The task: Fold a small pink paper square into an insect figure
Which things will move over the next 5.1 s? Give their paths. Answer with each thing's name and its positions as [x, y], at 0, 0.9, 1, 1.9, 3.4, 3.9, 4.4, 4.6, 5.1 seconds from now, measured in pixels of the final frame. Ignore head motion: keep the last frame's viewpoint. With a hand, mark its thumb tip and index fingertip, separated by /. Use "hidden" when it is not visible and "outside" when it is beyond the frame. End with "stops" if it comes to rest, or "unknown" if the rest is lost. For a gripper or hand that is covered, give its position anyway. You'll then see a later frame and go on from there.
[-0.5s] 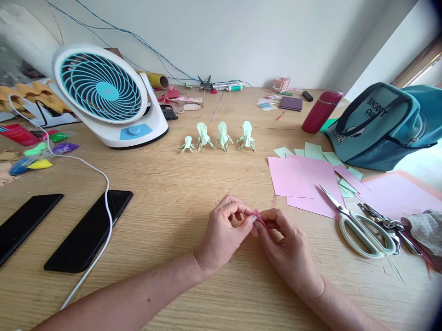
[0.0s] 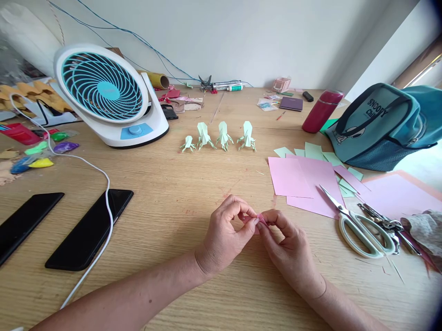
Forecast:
folded pink origami paper: [259, 222] [257, 225] [258, 227] [258, 225] [258, 229] [257, 231] [255, 235] stops
left hand: [252, 216]/[256, 222] [260, 218]/[257, 223] [260, 217]/[256, 224] [259, 218]/[254, 225] [262, 220]/[256, 225] [259, 220]/[252, 226] [259, 218]/[249, 229] [256, 215]/[253, 228] [257, 217]/[249, 226]
right hand: [260, 223]/[259, 230] [261, 226]/[256, 229] [260, 225]/[256, 229] [259, 227]/[255, 232] [253, 227]/[256, 233] [252, 227]/[257, 237] [253, 226]/[258, 239] [254, 226]/[259, 241] [251, 226]/[252, 236]

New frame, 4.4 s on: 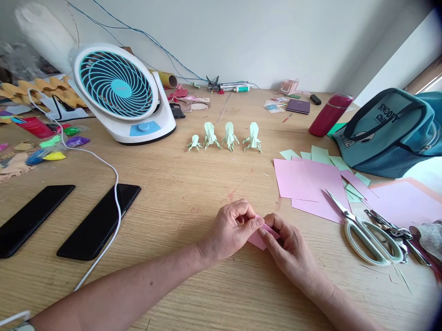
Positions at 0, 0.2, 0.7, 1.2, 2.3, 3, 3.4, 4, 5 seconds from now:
folded pink origami paper: [260, 235] [258, 234] [258, 234] [257, 231] [262, 228] [253, 242] [261, 235] [261, 236] [255, 241]
left hand: [264, 219]/[254, 229] [262, 215]/[259, 228] [263, 217]/[254, 226] [261, 214]/[252, 223] [264, 218]/[258, 224] [273, 226]/[267, 231] [269, 225]/[260, 229] [266, 223]/[262, 226] [264, 223]/[256, 230]
right hand: [258, 226]/[263, 239] [259, 226]/[264, 241] [256, 226]/[256, 236] [257, 225]/[255, 234] [260, 226]/[260, 236] [266, 230]/[262, 227] [267, 222]/[268, 222] [263, 222]/[266, 220] [253, 228]/[260, 238]

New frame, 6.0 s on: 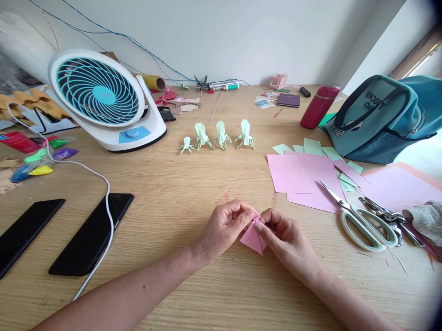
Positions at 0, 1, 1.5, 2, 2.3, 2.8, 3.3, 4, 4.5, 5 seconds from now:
left hand: [257, 212]/[258, 222] [255, 210]/[253, 224] [261, 214]/[251, 226] [264, 220]/[250, 227] [256, 218]/[250, 226] [260, 221]/[250, 226] [259, 219]/[249, 226] [254, 217]/[251, 225] [255, 214]/[249, 224] [254, 214]/[251, 225]
right hand: [251, 226]/[258, 233] [249, 225]/[255, 232] [249, 225]/[254, 233] [251, 226]/[254, 232] [251, 222]/[254, 227] [252, 222]/[255, 225] [253, 224]/[256, 223] [254, 223]/[256, 222] [254, 223]/[257, 218] [255, 225]/[258, 216]

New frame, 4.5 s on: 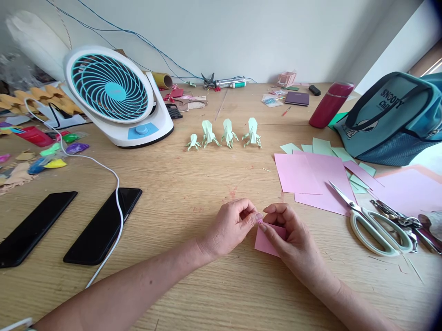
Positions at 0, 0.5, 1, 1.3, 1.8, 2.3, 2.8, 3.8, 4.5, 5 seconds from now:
folded pink origami paper: [267, 240] [267, 240] [265, 241] [266, 240] [267, 239] [271, 238] [267, 237] [258, 231] [265, 225] [265, 232]
left hand: [262, 213]/[256, 223] [262, 212]/[258, 223] [260, 208]/[258, 223] [263, 213]/[257, 223] [266, 215]/[262, 223] [265, 213]/[260, 220] [266, 210]/[264, 207] [261, 208]/[257, 218] [266, 216]/[257, 224] [268, 220]/[261, 225]
right hand: [261, 222]/[265, 217] [262, 223]/[265, 215] [263, 222]/[265, 214] [263, 221]/[266, 214] [266, 221]/[269, 211] [284, 210]/[265, 212] [271, 223]/[266, 223] [263, 222]/[264, 229] [271, 215]/[271, 225] [268, 220]/[268, 227]

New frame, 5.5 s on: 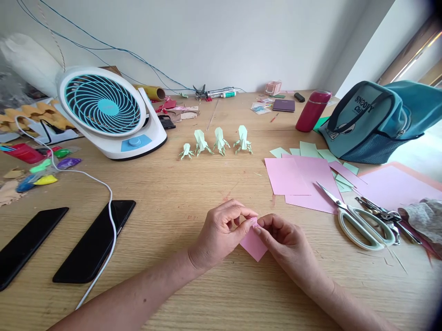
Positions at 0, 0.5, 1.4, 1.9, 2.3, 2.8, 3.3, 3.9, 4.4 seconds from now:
folded pink origami paper: [254, 241] [254, 241] [253, 241] [255, 239] [255, 238] [261, 232] [263, 227] stops
left hand: [254, 220]/[259, 220] [256, 222]/[255, 224] [252, 226]/[249, 228] [253, 222]/[255, 225] [254, 224]/[253, 227] [257, 224]/[255, 230] [260, 222]/[258, 229] [262, 232]/[261, 234] [260, 236]/[261, 237]
right hand: [253, 227]/[254, 233] [255, 228]/[255, 235] [256, 233]/[258, 240] [258, 230]/[259, 238] [260, 231]/[259, 237] [263, 231]/[262, 235] [270, 231]/[264, 230] [271, 233]/[264, 232] [269, 233]/[260, 234]

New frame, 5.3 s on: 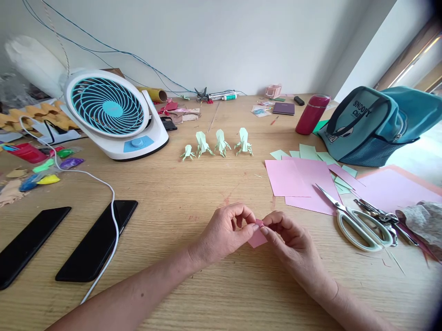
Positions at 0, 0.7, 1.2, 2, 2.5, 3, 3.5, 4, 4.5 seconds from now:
folded pink origami paper: [258, 234] [258, 237] [260, 223] [253, 221] [252, 237] [251, 242] [250, 244] [254, 235] [255, 229]
left hand: [257, 226]/[255, 229] [255, 229]/[253, 234] [255, 229]/[259, 237] [252, 225]/[254, 230] [262, 224]/[257, 225] [260, 226]/[250, 235] [257, 222]/[247, 234] [256, 216]/[248, 234] [256, 221]/[244, 232]
right hand: [262, 228]/[260, 228] [264, 229]/[262, 233] [283, 226]/[280, 229] [278, 224]/[275, 224] [257, 230]/[260, 238] [253, 236]/[263, 247] [253, 236]/[262, 249] [259, 226]/[267, 241] [261, 223]/[264, 236]

